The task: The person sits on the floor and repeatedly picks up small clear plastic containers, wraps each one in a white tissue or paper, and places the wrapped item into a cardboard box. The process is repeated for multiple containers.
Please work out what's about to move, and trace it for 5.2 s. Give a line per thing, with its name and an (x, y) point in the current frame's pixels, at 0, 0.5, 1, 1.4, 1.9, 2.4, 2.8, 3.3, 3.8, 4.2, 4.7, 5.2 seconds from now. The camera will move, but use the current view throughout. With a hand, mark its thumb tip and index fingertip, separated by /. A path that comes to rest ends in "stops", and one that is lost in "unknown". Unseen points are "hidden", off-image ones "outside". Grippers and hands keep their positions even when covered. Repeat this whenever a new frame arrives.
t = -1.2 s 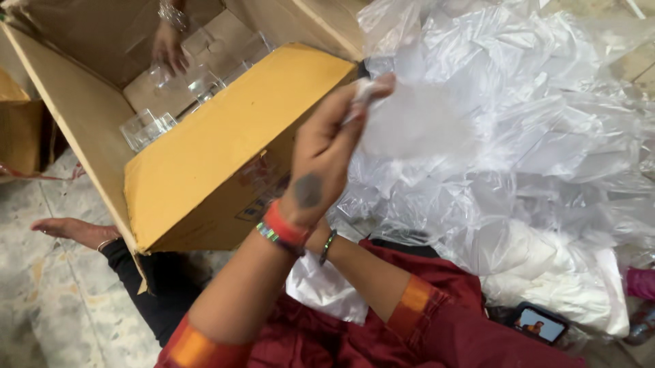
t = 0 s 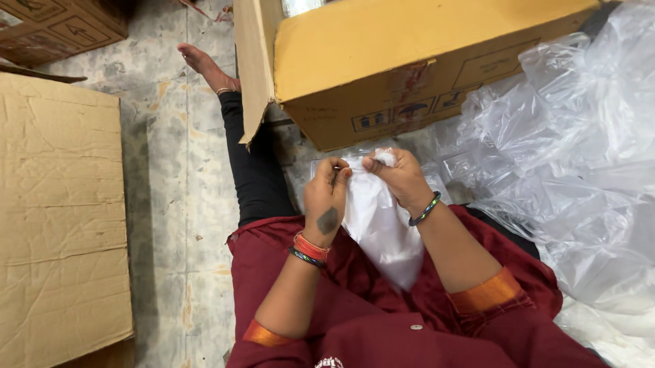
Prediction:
bunch of white plastic bags: (381, 225) (391, 232) (355, 226) (362, 220) (388, 222) (380, 216) (396, 212) (401, 209) (382, 211) (382, 206) (393, 180) (387, 183)
translucent plastic bag: hidden (347, 209) (345, 203) (343, 198) (345, 202) (365, 197) (510, 113) (609, 88) hidden hidden hidden hidden
left hand: (348, 168)/(345, 167) (299, 168)/(307, 174) (313, 170)/(308, 156) (311, 165)/(316, 161) (315, 173)/(318, 156) (334, 160)/(341, 161) (506, 62)/(535, 40) (406, 155)/(397, 121) (348, 163)/(345, 165) (342, 157)/(347, 170) outside unknown
right hand: (366, 162)/(366, 163) (367, 187)/(371, 192) (363, 172)/(360, 151) (362, 173)/(355, 150) (370, 170)/(358, 152) (372, 153)/(371, 147) (403, 123)/(401, 112) (394, 130)/(385, 125) (364, 158)/(362, 155) (366, 161)/(363, 158) (415, 120)/(403, 125) (405, 118)/(392, 128)

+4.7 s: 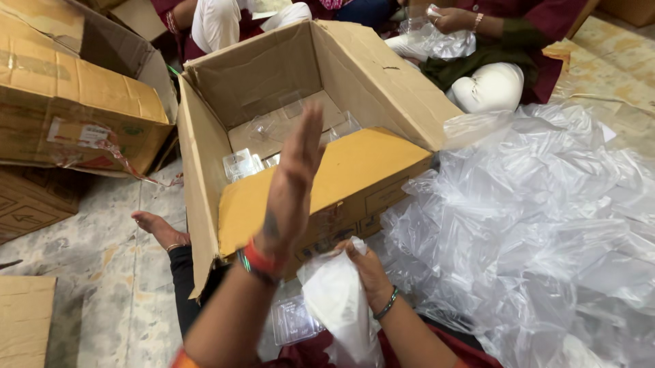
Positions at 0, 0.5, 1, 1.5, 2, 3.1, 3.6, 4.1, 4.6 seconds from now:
bunch of white plastic bags: (343, 305) (340, 308) (338, 306) (340, 334) (350, 353) (394, 354) (378, 363) (374, 363) (353, 361)
translucent plastic bag: hidden hidden hidden hidden (305, 322) (334, 303) (330, 307) (327, 352) (447, 232)
right hand: (347, 246)/(339, 251) (341, 244)/(333, 255) (340, 251)/(336, 250) (314, 286)/(314, 282) (326, 301)/(326, 307) (347, 311)/(341, 296) (345, 315)/(339, 308) (316, 301)/(315, 293) (324, 274)/(321, 270)

